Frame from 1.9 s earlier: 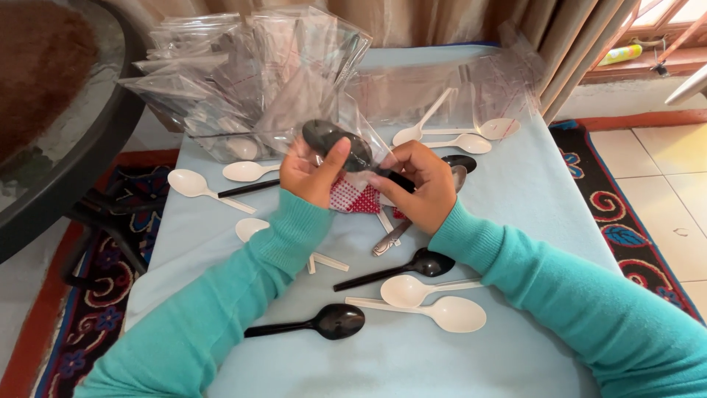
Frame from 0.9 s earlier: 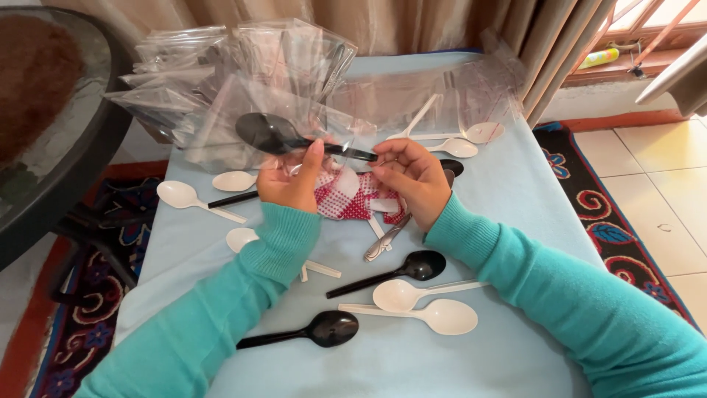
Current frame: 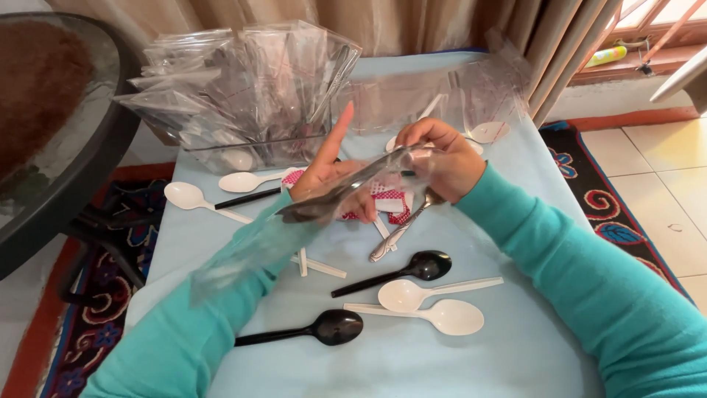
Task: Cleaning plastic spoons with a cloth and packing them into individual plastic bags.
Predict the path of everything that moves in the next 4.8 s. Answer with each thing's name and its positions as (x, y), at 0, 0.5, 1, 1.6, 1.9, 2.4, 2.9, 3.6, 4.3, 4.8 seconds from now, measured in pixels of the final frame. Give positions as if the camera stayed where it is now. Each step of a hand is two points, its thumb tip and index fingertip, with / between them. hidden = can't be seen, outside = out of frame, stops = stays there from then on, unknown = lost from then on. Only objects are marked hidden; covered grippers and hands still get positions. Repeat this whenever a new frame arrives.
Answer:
pair of black plastic spoons: (337, 197) (381, 205) (365, 184) (364, 233) (382, 214) (320, 143) (354, 164) (331, 151) (331, 153) (319, 173)
clear plastic bag: (309, 219) (371, 231) (379, 189) (376, 196) (382, 160) (323, 121) (337, 129) (338, 120) (335, 113) (322, 152)
left hand: (342, 193)/(346, 112) (382, 228)/(394, 211) (383, 194)/(368, 177) (387, 192)/(372, 170) (379, 186)/(374, 154) (280, 107)/(247, 84) (308, 121)/(288, 110) (310, 128)/(305, 114) (257, 97)/(283, 93) (268, 110)/(292, 113)
right hand: (402, 157)/(405, 144) (419, 154)/(415, 142) (413, 162)/(386, 158) (402, 132)/(402, 129) (414, 99)/(401, 91) (304, 99)/(292, 36) (323, 117)/(353, 45) (376, 81)/(376, 45) (395, 94)/(364, 40) (359, 139)/(356, 123)

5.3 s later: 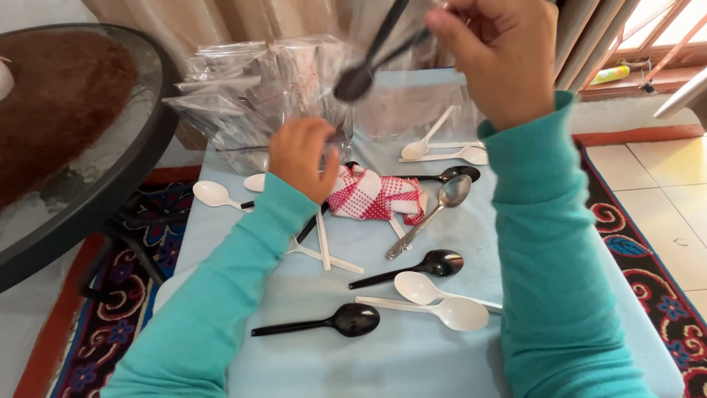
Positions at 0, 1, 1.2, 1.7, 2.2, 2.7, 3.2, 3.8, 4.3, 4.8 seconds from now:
pair of black plastic spoons: (378, 57) (316, 98) (314, 94) (312, 104) (327, 107) stops
clear plastic bag: (387, 55) (320, 95) (317, 91) (309, 97) (328, 97) stops
red and white checkered cloth: (373, 196) (373, 196) (373, 196) (369, 201) (460, 112) (505, 117) (485, 123) (477, 135) (468, 138) (409, 31)
pair of black plastic spoons: (416, 268) (416, 268) (416, 268) (416, 268) (442, 265) (405, 209) (394, 223) (410, 219) (397, 205) (343, 152)
metal spoon: (435, 212) (435, 212) (435, 212) (435, 212) (435, 212) (445, 198) (408, 223) stops
white plastic spoon: (437, 293) (437, 293) (437, 293) (437, 293) (422, 265) (406, 237) (393, 242) stops
white plastic spoon: (435, 310) (435, 310) (435, 310) (435, 310) (426, 285) (420, 267) stops
black plastic spoon: (329, 322) (329, 322) (329, 322) (329, 322) (335, 306) (342, 288) (333, 291) stops
left hand: (333, 150)/(332, 132) (344, 162)/(348, 132) (348, 163)/(338, 123) (336, 157)/(338, 134) (454, 381)/(492, 341) (391, 201)/(402, 186) (335, 201)/(354, 177) (400, 229)/(406, 208) (382, 217)/(402, 195) (359, 160)/(356, 154)
right hand: (427, 9)/(443, 28) (346, 113)/(341, 67) (349, 118)/(347, 56) (362, 211)/(347, 179) (466, 125)/(485, 105) (520, 138)/(511, 113) (509, 147)/(499, 123) (500, 169)/(491, 137) (497, 168)/(489, 139) (404, 85)/(420, 53)

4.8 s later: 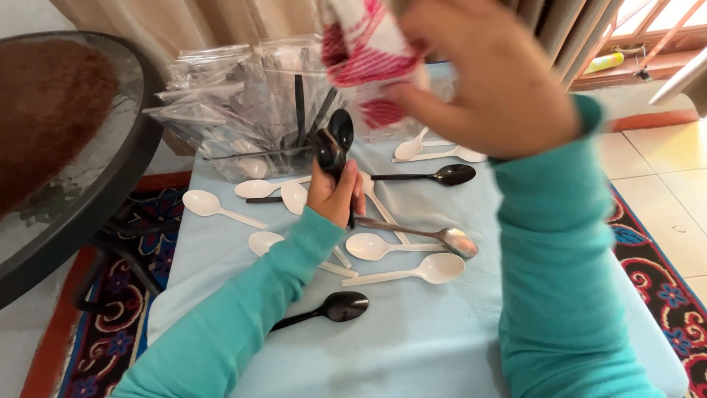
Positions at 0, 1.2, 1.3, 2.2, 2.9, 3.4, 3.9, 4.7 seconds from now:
red and white checkered cloth: (370, 55) (324, 145) (322, 144) (376, 148) (354, 184) (350, 190) (380, 186) (391, 173)
pair of black plastic spoons: (335, 155) (342, 188) (344, 188) (364, 180) hidden hidden hidden (375, 182)
left hand: (351, 162)/(348, 156) (368, 192)/(365, 171) (368, 197)/(369, 178) (377, 186)/(382, 161) (362, 194)/(373, 202) (369, 197)/(372, 212) (364, 183)/(374, 183) (373, 184)/(389, 170)
right hand: (391, 87)/(406, 53) (331, 151)/(338, 140) (330, 153)/(336, 140) (328, 106)/(343, 110) (305, 162)/(333, 152) (299, 172)/(329, 159) (320, 148)/(356, 148) (340, 117)/(355, 123)

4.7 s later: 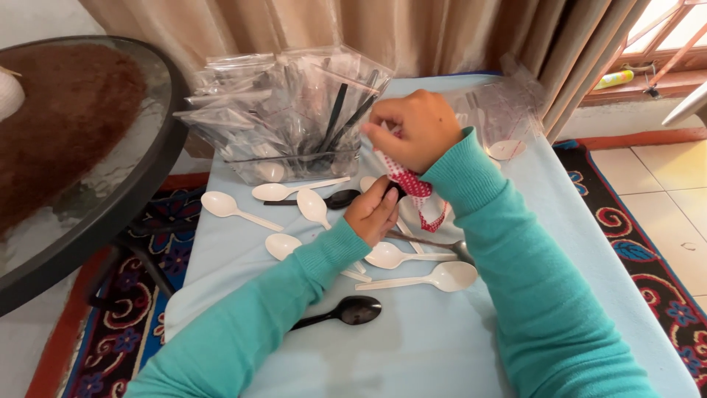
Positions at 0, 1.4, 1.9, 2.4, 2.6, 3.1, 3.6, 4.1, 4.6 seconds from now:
red and white checkered cloth: (411, 182) (387, 187) (380, 193) (404, 166) (401, 131) (400, 189) (404, 209) (418, 179) (402, 208)
pair of black plastic spoons: (391, 190) (368, 160) (360, 174) (380, 167) (375, 163) (384, 194) (391, 192) (397, 189) hidden
left hand: (390, 192)/(406, 179) (373, 184)/(380, 169) (367, 189)/(369, 171) (380, 191)/(387, 185) (380, 185)/(391, 182) (387, 200)/(396, 201) (383, 204)/(395, 212) (395, 202)/(404, 203) (388, 203)/(391, 225)
right hand: (363, 126)/(377, 133) (362, 108)/(377, 100) (345, 118)/(351, 114) (408, 82)/(413, 93) (436, 65)/(428, 68) (350, 138)/(367, 150) (341, 163)/(360, 168) (373, 126)/(378, 140) (345, 173)/(363, 174)

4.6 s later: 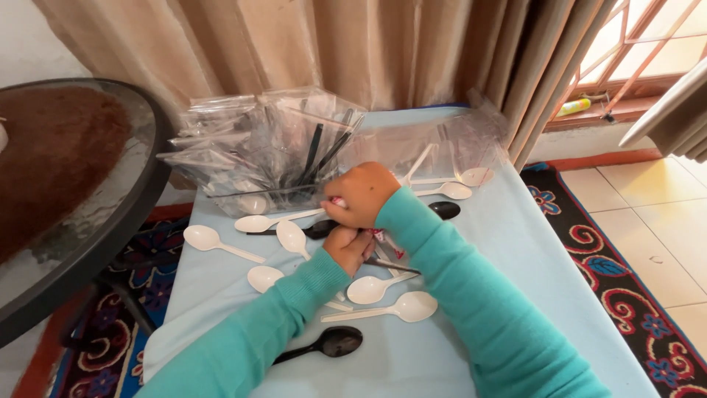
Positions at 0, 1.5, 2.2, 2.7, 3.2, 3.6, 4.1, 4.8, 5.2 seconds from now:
red and white checkered cloth: (381, 234) (411, 239) (401, 251) (399, 254) (398, 254) (399, 252) (402, 251) (401, 246) (401, 244)
pair of black plastic spoons: hidden (394, 217) (380, 204) stops
left hand: (370, 229)/(373, 251) (386, 246)/(386, 244) (378, 229)/(388, 226) (380, 233)/(387, 235) (379, 233)/(389, 228) (376, 230)/(389, 228) (378, 232)/(391, 228) (380, 229)/(388, 225) (377, 229)/(384, 227)
right hand: (326, 203)/(343, 204) (443, 191)/(433, 190) (379, 222)/(393, 193) (379, 223)/(390, 194) (384, 218)/(395, 191) (383, 222)/(399, 189) (385, 219)/(398, 190) (394, 210)/(405, 187) (401, 202)/(408, 187)

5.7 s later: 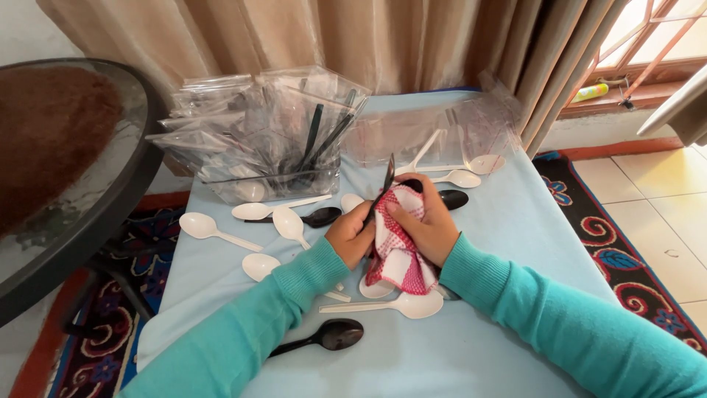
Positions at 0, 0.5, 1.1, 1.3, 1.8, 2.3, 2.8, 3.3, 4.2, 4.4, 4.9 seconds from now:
red and white checkered cloth: (400, 238) (385, 250) stops
pair of black plastic spoons: (384, 188) (314, 169) (350, 179) (350, 179) (351, 178) (295, 175) (343, 180) (377, 183) (329, 158) (307, 156) (409, 217)
clear plastic bag: hidden hidden (456, 136) (456, 138) (458, 142) (430, 165) (399, 189) (404, 203) (377, 197) (361, 182) (362, 194)
left hand: (380, 218)/(392, 215) (327, 191)/(334, 181) (358, 206)/(357, 196) (358, 206)/(359, 197) (358, 205)/(359, 197) (324, 193)/(328, 183) (360, 210)/(367, 202) (380, 216)/(387, 209) (347, 195)/(343, 167) (332, 190)/(324, 166) (395, 239)/(404, 202)
right hand: (386, 207)/(397, 178) (413, 181)/(398, 186) (420, 183)/(428, 157) (426, 175)/(437, 148) (436, 171)/(438, 149) (397, 236)/(383, 228) (407, 249)/(397, 247) (407, 222)/(402, 218) (409, 290)/(405, 271) (377, 267)/(373, 254) (372, 256)/(378, 247)

